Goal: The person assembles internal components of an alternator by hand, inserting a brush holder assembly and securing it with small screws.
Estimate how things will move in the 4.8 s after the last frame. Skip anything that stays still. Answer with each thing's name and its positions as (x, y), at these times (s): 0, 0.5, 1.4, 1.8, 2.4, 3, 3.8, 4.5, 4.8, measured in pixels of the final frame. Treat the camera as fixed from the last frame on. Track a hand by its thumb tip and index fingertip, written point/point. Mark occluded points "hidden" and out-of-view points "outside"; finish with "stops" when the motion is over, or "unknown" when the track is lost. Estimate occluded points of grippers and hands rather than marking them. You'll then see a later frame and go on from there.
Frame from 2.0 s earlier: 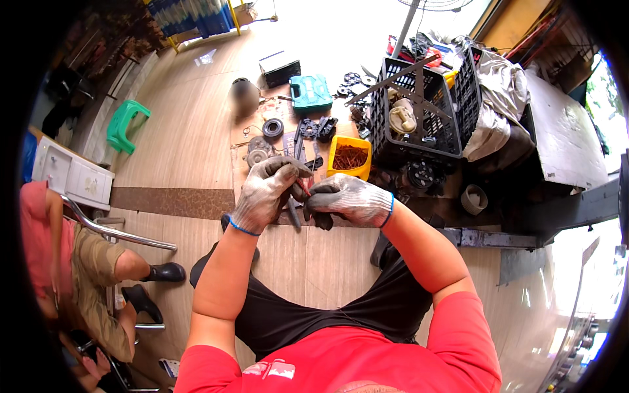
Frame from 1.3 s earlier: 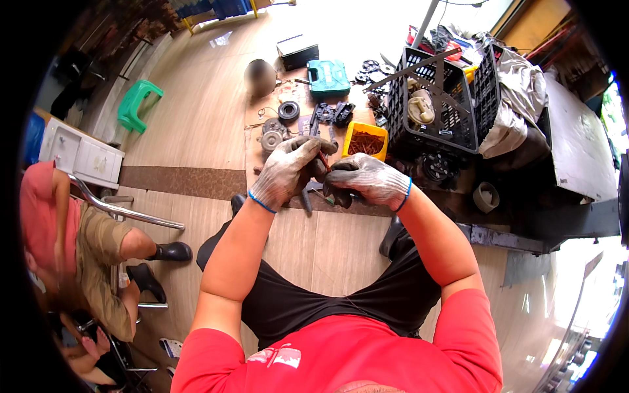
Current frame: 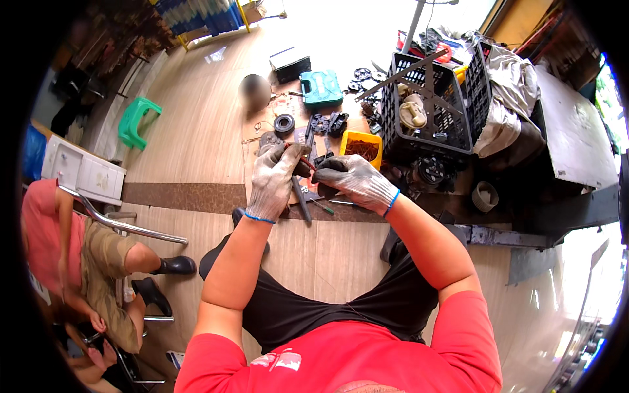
twisted copper wire bundle: (308, 164) (314, 172) (309, 170) (304, 165) (312, 170) (312, 179) (304, 163) (306, 178) (309, 171)
left hand: (296, 146)/(307, 149) (305, 151)/(310, 161) (297, 146)/(309, 157) (285, 137)/(299, 151) (299, 146)/(310, 159) (298, 154)/(313, 162) (289, 140)/(298, 148) (291, 153)/(308, 158) (300, 150)/(303, 157)
right hand: (317, 178)/(315, 180) (315, 184)/(325, 180) (317, 182)/(322, 180) (323, 174)/(321, 171) (313, 183)/(328, 182) (318, 199)/(318, 198) (314, 185)/(316, 171) (318, 200)/(311, 194) (312, 185)/(320, 180)

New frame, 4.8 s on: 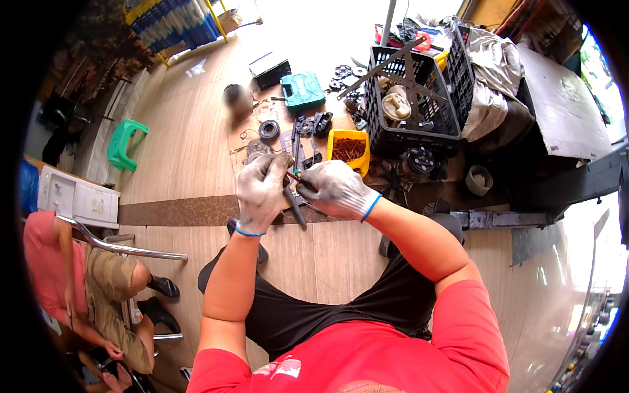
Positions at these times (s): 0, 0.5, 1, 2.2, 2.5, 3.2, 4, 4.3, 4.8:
twisted copper wire bundle: (293, 176) (280, 172) (287, 175) (285, 183) (288, 178) (282, 169) (284, 178) (280, 178) (286, 175)
left hand: (280, 156)/(285, 163) (261, 147)/(272, 154) (277, 154)/(290, 161) (277, 158)/(288, 166) (275, 155)/(282, 164) (259, 142)/(278, 149) (270, 153)/(281, 159) (266, 153)/(279, 160) (274, 153)/(283, 159)
right hand: (297, 190)/(305, 183) (303, 173)/(299, 167) (297, 196)/(299, 193) (293, 202)/(295, 204) (292, 191)/(305, 190) (308, 159)/(300, 170) (294, 191)/(300, 187) (289, 192)/(296, 192) (292, 188)/(299, 184)

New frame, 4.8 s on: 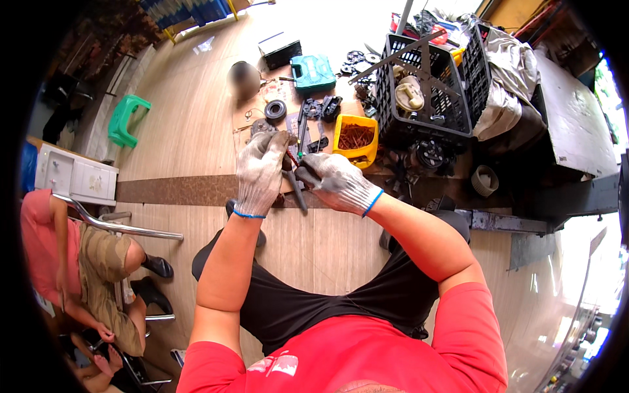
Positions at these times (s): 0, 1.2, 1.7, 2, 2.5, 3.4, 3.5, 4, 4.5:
twisted copper wire bundle: (293, 158) (296, 145) (296, 155) (294, 161) (277, 145) (299, 147) (297, 143) (296, 149) (321, 122)
left hand: (282, 134)/(291, 141) (273, 140)/(275, 122) (280, 126)/(298, 135) (281, 134)/(294, 144) (248, 123)/(266, 126) (278, 127)/(295, 129) (275, 125)/(289, 127) (271, 125)/(287, 128) (241, 118)/(256, 116)
right hand: (298, 172)/(306, 169) (304, 170)/(303, 177) (301, 174)/(305, 180) (302, 184)/(305, 182) (314, 162)/(309, 156) (315, 161)/(311, 167) (315, 156)/(310, 158) (311, 167)/(311, 162) (340, 136)/(331, 139)

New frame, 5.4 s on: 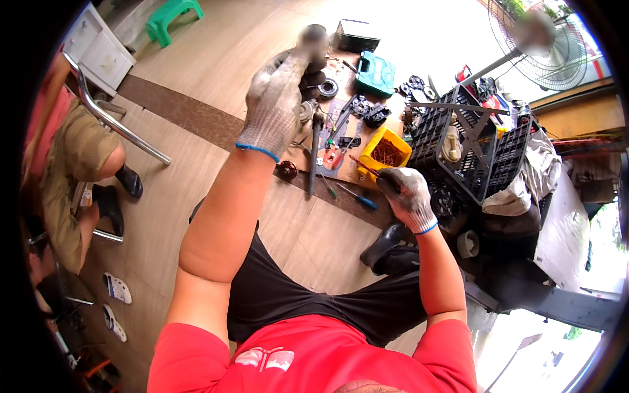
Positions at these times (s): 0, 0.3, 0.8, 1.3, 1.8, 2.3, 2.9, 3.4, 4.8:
twisted copper wire bundle: (366, 167) (362, 198) (376, 178) hidden hidden hidden hidden hidden hidden
round copper wire coil: (286, 171) (286, 171) (286, 171) (286, 171) (286, 171) (293, 167) (303, 162) (397, 119) (410, 154)
left hand: (299, 49)/(312, 55) (296, 45)/(311, 50) (308, 52)/(318, 57) (313, 55)/(320, 59) (298, 45)/(308, 47) (295, 59)/(307, 61) (311, 66)/(314, 68) (366, 104)/(376, 91) (380, 123)/(390, 117)
right hand: (381, 181)/(382, 176) (372, 209)/(377, 207) (375, 180)/(374, 182) (363, 165)/(363, 169) (311, 191)/(313, 198) (289, 170)/(298, 170) (310, 159)/(311, 166) (395, 129)/(409, 127) (417, 173)/(414, 165)

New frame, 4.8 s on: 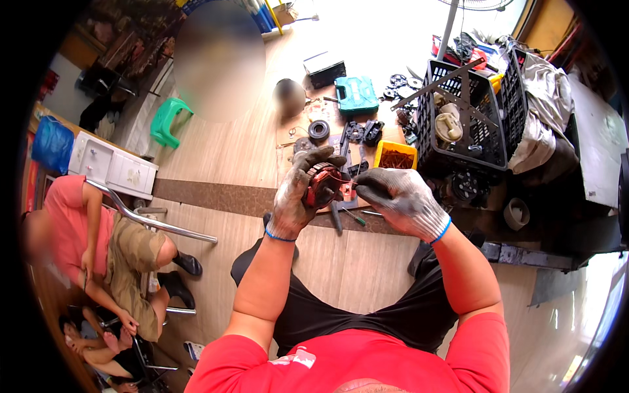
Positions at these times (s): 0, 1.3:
round copper wire coil: (324, 185) (341, 177)
left hand: (296, 171)/(329, 150) (339, 162)/(330, 138)
right hand: (360, 192)/(360, 183) (564, 335)/(569, 332)

